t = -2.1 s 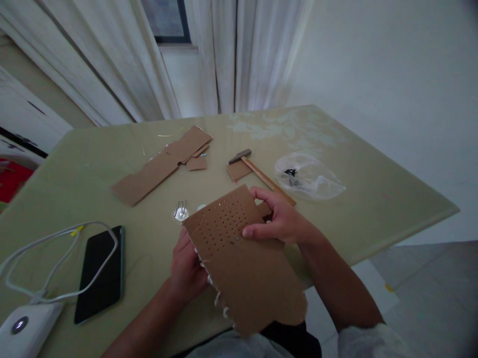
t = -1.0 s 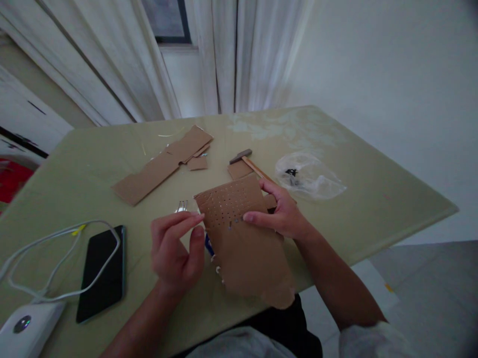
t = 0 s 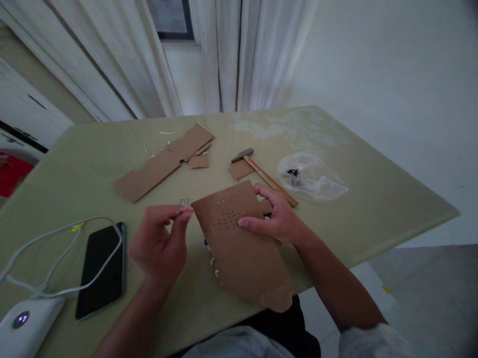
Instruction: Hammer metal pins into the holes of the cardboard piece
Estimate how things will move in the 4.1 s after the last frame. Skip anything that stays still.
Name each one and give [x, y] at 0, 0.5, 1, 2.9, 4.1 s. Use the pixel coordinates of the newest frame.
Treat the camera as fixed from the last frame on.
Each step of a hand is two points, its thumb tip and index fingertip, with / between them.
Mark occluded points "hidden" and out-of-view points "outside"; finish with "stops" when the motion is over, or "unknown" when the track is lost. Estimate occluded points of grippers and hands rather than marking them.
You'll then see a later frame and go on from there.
perforated cardboard piece: [242, 243] [244, 239] [243, 239] [237, 251] [237, 244]
left hand: [185, 212]/[182, 214] [173, 204]/[171, 205] [176, 203]/[176, 204] [215, 225]/[208, 214] [188, 222]/[185, 225]
right hand: [238, 225]/[243, 204] [242, 218]/[246, 197] [242, 218]/[247, 195] [240, 234]/[240, 206] [238, 226]/[244, 203]

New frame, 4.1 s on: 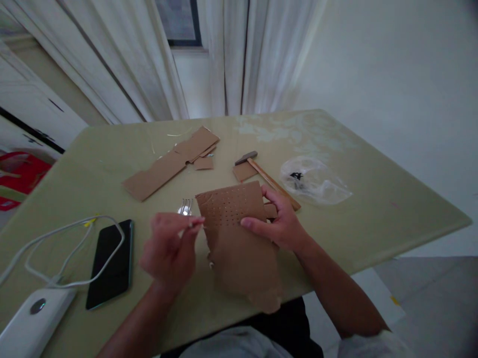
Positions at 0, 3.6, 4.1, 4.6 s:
perforated cardboard piece: [239, 244] [232, 263] [233, 259] [237, 251]
right hand: [241, 226]/[247, 204] [242, 246]/[242, 219] [240, 241]/[242, 215] [244, 232]/[247, 210]

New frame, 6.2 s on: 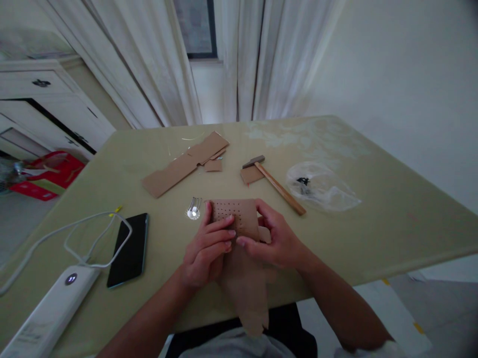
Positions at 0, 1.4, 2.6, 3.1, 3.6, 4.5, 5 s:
perforated cardboard piece: [242, 257] [248, 235] [241, 249] [247, 262] [246, 248] [244, 245] [241, 240]
left hand: [226, 245]/[228, 249] [190, 201]/[191, 203] unknown
right hand: [235, 251]/[240, 220] [263, 196]/[260, 186] [255, 216]/[251, 198] [261, 229]/[254, 206] [257, 220]/[255, 199] [244, 233]/[247, 208] [250, 218]/[252, 202]

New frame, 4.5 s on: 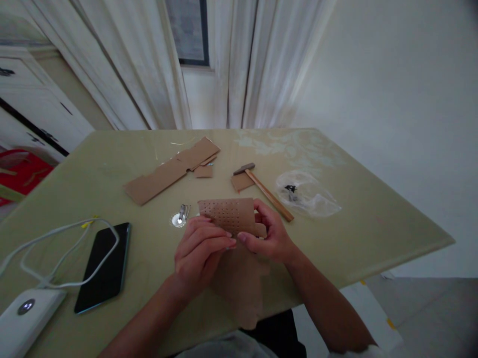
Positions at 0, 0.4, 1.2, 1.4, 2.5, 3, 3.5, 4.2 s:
perforated cardboard piece: [236, 255] [233, 250] [238, 241] [238, 241] [227, 271] [228, 274] [229, 253] [235, 255]
left hand: [226, 239]/[233, 243] [188, 207]/[185, 201] [178, 207]/[177, 206] [178, 207]/[178, 207] unknown
right hand: [236, 242]/[239, 216] [243, 227]/[244, 210] [251, 216]/[252, 198] [250, 215]/[251, 199] [245, 230]/[240, 214] [243, 238]/[246, 218] [247, 220]/[253, 207] [234, 232]/[243, 217]

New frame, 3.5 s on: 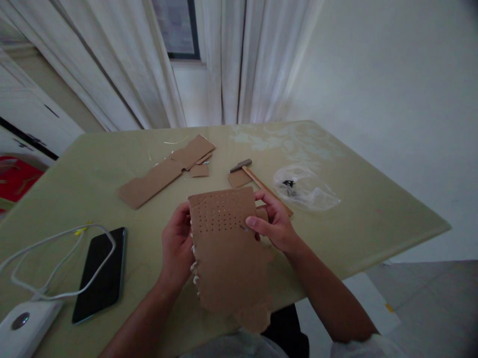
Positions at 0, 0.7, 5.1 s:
perforated cardboard piece: [229, 254] [235, 255] [236, 229]
left hand: [205, 215]/[202, 207] [223, 242]/[231, 247] [177, 199]/[178, 193]
right hand: [246, 219]/[251, 205] [233, 232]/[242, 215] unknown

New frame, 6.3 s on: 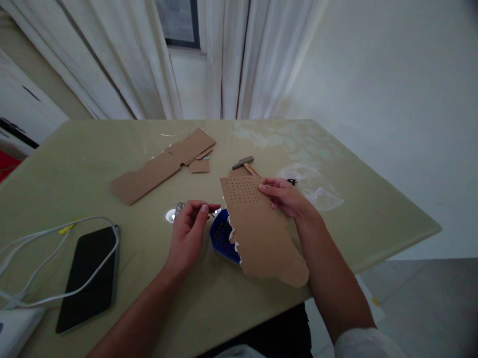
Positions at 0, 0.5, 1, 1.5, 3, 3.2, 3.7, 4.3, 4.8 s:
perforated cardboard piece: [258, 229] [247, 234] [248, 236] stops
wooden-handled hammer: [253, 171] [253, 171] [253, 171] [253, 171] [253, 171] [253, 171] [253, 171] [253, 171] [262, 178]
left hand: [209, 204]/[211, 209] [210, 204]/[210, 210] [211, 206]/[211, 209] [207, 211]/[207, 209] [213, 213]/[220, 209] stops
right hand: [257, 189]/[259, 189] [246, 195]/[253, 195] [245, 199]/[252, 198] [245, 202]/[251, 200] [244, 202]/[248, 200] [244, 202]/[248, 200] [244, 202]/[251, 201] [260, 181]/[264, 180] [260, 186]/[262, 184]

